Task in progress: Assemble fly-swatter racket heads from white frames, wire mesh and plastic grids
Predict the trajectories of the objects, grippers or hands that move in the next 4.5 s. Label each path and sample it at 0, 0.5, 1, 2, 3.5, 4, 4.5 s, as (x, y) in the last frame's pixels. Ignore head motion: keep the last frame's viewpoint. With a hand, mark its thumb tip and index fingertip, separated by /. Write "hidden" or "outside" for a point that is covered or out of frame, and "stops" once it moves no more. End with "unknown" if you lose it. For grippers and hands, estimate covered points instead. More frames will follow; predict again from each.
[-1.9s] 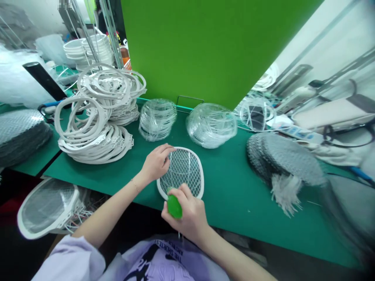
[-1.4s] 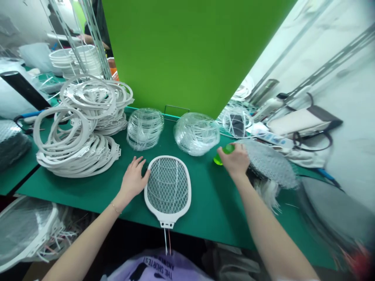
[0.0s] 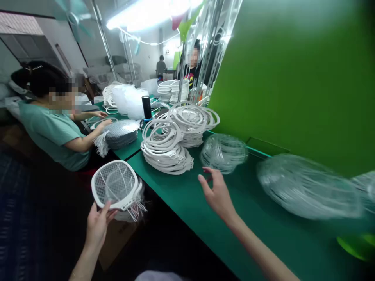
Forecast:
assembled white racket head: (115, 184) (78, 220) (84, 221) (109, 226) hidden hidden hidden
white oval racket frame: hidden hidden hidden (199, 140) (220, 206) (219, 208) (218, 209)
white oval racket frame: hidden hidden hidden (211, 159) outside outside outside
left hand: (113, 201)/(107, 195) (81, 237)/(74, 241) unknown
right hand: (201, 175)/(203, 168) (157, 162)/(155, 152) (154, 158)/(156, 148) (218, 146)/(215, 158) outside outside unknown

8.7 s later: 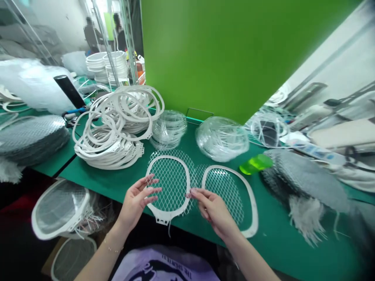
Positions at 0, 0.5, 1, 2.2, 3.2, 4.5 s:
diamond wire mesh with white lead: (218, 196) (218, 196) (218, 196) (229, 199) (224, 197) (221, 200)
left hand: (153, 186)/(150, 173) (155, 209)/(142, 177) (156, 210)/(158, 189) (216, 230)/(207, 187) (217, 233)/(217, 197) (163, 137)/(165, 138)
right hand: (188, 188)/(186, 191) (181, 188)/(183, 192) (183, 190)/(184, 195) (255, 207)/(255, 206) (245, 203)/(246, 203) (240, 151)/(236, 150)

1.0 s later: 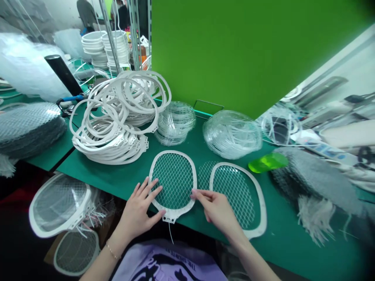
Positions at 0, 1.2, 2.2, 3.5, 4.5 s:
diamond wire mesh with white lead: (227, 195) (239, 198) (233, 196) (229, 199) (229, 199)
clear plastic grid: hidden hidden hidden (181, 119) (119, 109)
clear plastic grid: hidden hidden hidden (233, 131) (283, 125)
left hand: (162, 209)/(164, 187) (227, 232)/(220, 187) (226, 234)/(227, 197) (170, 131)/(172, 132) (127, 180)/(116, 186)
right hand: (193, 189)/(192, 194) (270, 209)/(267, 207) (257, 204)/(256, 204) (253, 149)/(248, 148) (302, 178)/(298, 164)

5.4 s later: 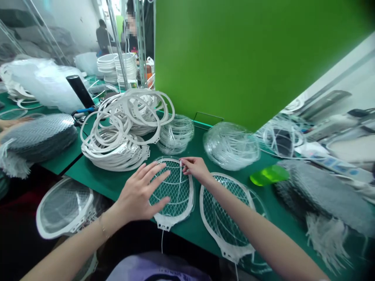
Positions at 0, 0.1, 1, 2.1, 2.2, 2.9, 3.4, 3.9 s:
clear plastic grid: (242, 226) (242, 226) (242, 226) (242, 226) (242, 226) (243, 225) (239, 215) (228, 211)
left hand: (168, 198)/(169, 174) (172, 180)/(172, 166) (175, 181)/(173, 167) (159, 214)/(174, 179) (159, 214)/(174, 179) (185, 201)/(191, 172) (237, 191)/(237, 179) (227, 194)/(227, 183)
right hand: (180, 159)/(178, 162) (182, 160)/(179, 162) (175, 164)/(175, 168) (171, 218)/(172, 223) (172, 218)/(172, 223) (245, 189)/(248, 186) (252, 185)/(251, 188) (236, 181)/(233, 178)

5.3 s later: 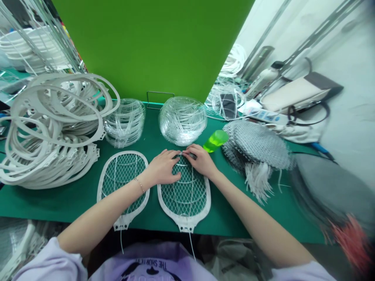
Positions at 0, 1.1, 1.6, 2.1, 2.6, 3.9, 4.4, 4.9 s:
fine gray mesh with red lead: hidden hidden hidden hidden hidden (337, 189) (365, 203) (210, 181)
left hand: (181, 174)/(182, 161) (180, 176)/(182, 161) (186, 173)/(179, 166) (180, 202)/(187, 179) (181, 219)/(188, 178) (177, 236)/(197, 227) (154, 215)/(168, 202) (153, 215)/(160, 204)
right hand: (183, 154)/(182, 156) (183, 154)/(184, 157) (182, 157)/(181, 159) (190, 226)/(190, 219) (191, 223)/(192, 221) (355, 200)/outside outside (221, 202)/(220, 196)

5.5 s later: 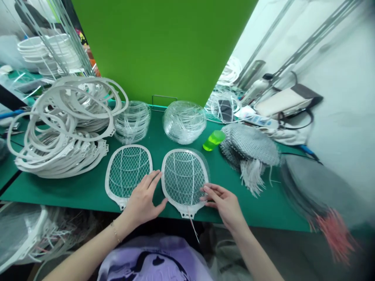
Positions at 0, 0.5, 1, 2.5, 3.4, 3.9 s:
left hand: (165, 197)/(165, 174) (171, 204)/(173, 184) (169, 202)/(172, 183) (188, 209)/(194, 181) stops
right hand: (204, 186)/(204, 185) (200, 185)/(203, 187) (203, 182)/(205, 180) (194, 222)/(191, 226) (190, 229)/(180, 223) (185, 239)/(186, 224)

